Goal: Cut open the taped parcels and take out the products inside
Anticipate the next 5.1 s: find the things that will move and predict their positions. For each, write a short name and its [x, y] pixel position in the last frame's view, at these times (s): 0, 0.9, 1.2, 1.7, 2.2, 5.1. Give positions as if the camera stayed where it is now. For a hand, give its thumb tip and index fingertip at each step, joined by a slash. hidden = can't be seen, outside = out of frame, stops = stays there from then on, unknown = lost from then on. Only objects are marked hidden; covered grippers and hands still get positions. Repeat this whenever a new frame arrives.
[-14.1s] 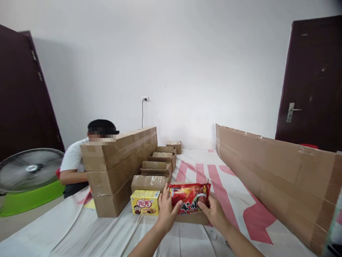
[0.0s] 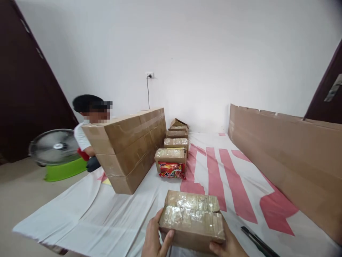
tape-covered cardboard parcel: [192, 218] [203, 228] [204, 228] [204, 229] [199, 233] [215, 231]
green and black utility knife: [259, 242] [257, 242] [257, 244] [261, 228] [209, 204] hidden
left hand: [168, 225]/[162, 209] [174, 222]/[180, 210] [175, 222]/[180, 210] [175, 220]/[180, 209] [175, 221]/[181, 209] [182, 224]/[180, 221]
right hand: [210, 244]/[211, 206] [259, 245]/[251, 233] [258, 245]/[250, 233] [257, 232]/[253, 219] [201, 210]/[189, 203] [231, 253]/[233, 248]

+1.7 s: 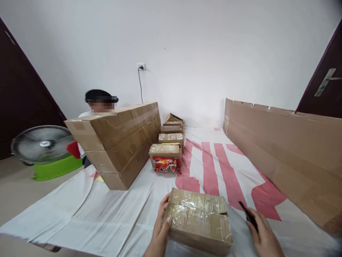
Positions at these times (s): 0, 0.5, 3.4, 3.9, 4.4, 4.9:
tape-covered cardboard parcel: [198, 220] [193, 224] [209, 221] [207, 221] hidden hidden
green and black utility knife: [251, 217] [202, 197] hidden hidden hidden hidden
left hand: [169, 214]/[174, 203] [169, 215]/[175, 203] [176, 217]/[175, 214] [174, 220]/[170, 221] [103, 185]/[102, 186] [114, 184]/[113, 185]
right hand: [248, 220]/[244, 208] [194, 203]/[183, 197] [223, 241]/[225, 236] [223, 242]/[223, 236] unknown

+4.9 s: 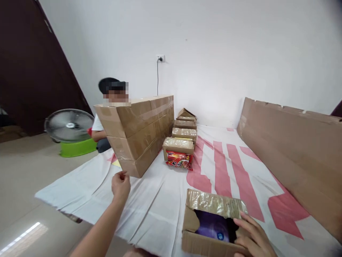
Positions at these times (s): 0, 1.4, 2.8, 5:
tape-covered cardboard parcel: hidden [203, 214] [217, 224] hidden
purple tissue pack: [213, 226] [203, 225] [217, 229] hidden
left hand: [132, 171]/[130, 171] [182, 185]/[181, 181] [193, 200]/[191, 191] unknown

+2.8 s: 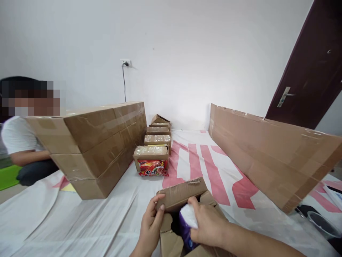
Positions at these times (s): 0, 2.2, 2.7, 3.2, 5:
tape-covered cardboard parcel: [188, 220] hidden [170, 200] [172, 198] hidden
purple tissue pack: [188, 225] hidden hidden [184, 240] [185, 235]

